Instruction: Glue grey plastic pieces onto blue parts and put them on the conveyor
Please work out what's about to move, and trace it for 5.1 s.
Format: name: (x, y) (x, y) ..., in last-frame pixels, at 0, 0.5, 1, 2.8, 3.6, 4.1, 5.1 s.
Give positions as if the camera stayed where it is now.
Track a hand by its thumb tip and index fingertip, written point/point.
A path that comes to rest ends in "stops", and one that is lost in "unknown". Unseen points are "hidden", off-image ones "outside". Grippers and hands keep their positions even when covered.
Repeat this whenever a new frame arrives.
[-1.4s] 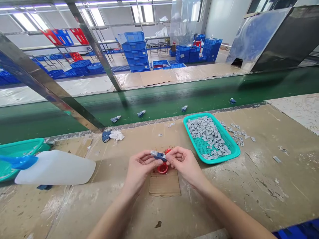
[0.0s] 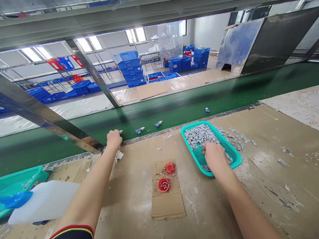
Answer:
blue part with grey tip: (119, 132) (149, 160) (152, 178) (62, 153) stops
blue part with grey tip: (159, 124) (159, 124) (159, 124) hidden (142, 170) (137, 180) (142, 187)
small grey plastic piece: hidden hidden hidden (205, 148) (206, 145) (170, 169) (160, 182)
left hand: (128, 128)/(126, 127) (147, 162)/(141, 154) (157, 174)/(151, 167) unknown
right hand: (206, 150)/(205, 150) (173, 164)/(170, 165) (169, 166)/(177, 165) (205, 149)/(206, 151) (204, 145)/(212, 156) (169, 167)/(172, 171) (158, 182)/(167, 179)

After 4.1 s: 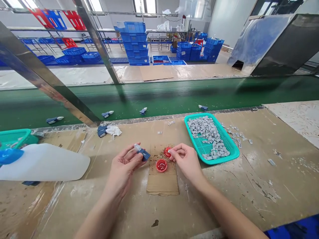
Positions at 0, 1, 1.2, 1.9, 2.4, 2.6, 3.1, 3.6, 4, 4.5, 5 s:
blue part with grey tip: (143, 153) (153, 158) (156, 148) (141, 124) (129, 105) stops
blue part with grey tip: (144, 111) (144, 111) (144, 111) (144, 111) (154, 111) (162, 108) (163, 119) (166, 129) (158, 149) (169, 153) (180, 150)
small grey plastic piece: (169, 151) (160, 161) (160, 152) hidden hidden hidden hidden hidden hidden hidden hidden
small grey plastic piece: hidden hidden hidden (201, 145) (202, 135) (197, 137) (174, 148) (170, 150) (170, 149) (168, 154) (171, 156)
left hand: (143, 154)/(139, 143) (162, 166)/(157, 154) (158, 152)/(156, 138) (120, 111)/(117, 108) (148, 113)/(147, 111) (163, 111)/(155, 109) (163, 122)/(162, 121) (158, 135)/(158, 126) (156, 152)/(153, 145) (164, 158)/(160, 150) (171, 158)/(168, 150)
right hand: (169, 149)/(171, 153) (159, 160)/(166, 159) (168, 152)/(169, 153) (202, 146)/(203, 146) (201, 138)/(204, 139) (197, 139)/(200, 138) (174, 148)/(173, 149) (169, 149)/(172, 151) (170, 148)/(173, 150) (168, 155)/(172, 156) (173, 156)/(176, 156)

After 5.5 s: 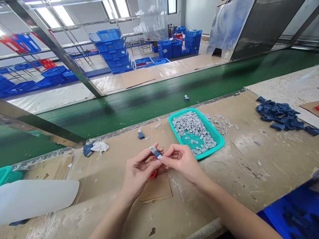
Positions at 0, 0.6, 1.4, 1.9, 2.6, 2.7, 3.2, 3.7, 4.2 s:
blue part with grey tip: (156, 153) (136, 129) (84, 133) stops
blue part with grey tip: (141, 135) hidden hidden (130, 157) (138, 166) (140, 166) (136, 143) (136, 113) (76, 134)
blue part with grey tip: (187, 98) (187, 98) (187, 98) (187, 98) (187, 98) (187, 98) (187, 98) (187, 98) (153, 103)
small grey plastic piece: hidden (194, 141) (155, 153) (156, 157) (151, 163) (151, 164) (140, 146) hidden hidden
left hand: (161, 161)/(159, 145) (137, 130)/(138, 124) unknown
right hand: (159, 158)/(165, 161) (195, 142)/(195, 141) (156, 154)/(156, 155) (154, 157)/(157, 158) (150, 165)/(154, 164) (149, 166)/(156, 165) (178, 143)/(175, 140) (190, 149)/(188, 149) (193, 150)/(189, 146)

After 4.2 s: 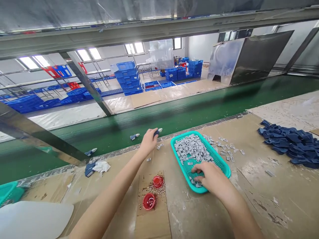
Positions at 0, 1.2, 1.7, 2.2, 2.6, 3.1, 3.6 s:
blue part with grey tip: (158, 132) (128, 191) (126, 190) (125, 189) (109, 201) (114, 205) (116, 211)
small grey plastic piece: hidden hidden hidden (157, 182) (156, 182) (156, 184) (149, 193)
left hand: (157, 135)/(158, 131) (141, 196)/(137, 190) unknown
right hand: (198, 177)/(193, 172) (176, 174)/(174, 170) unknown

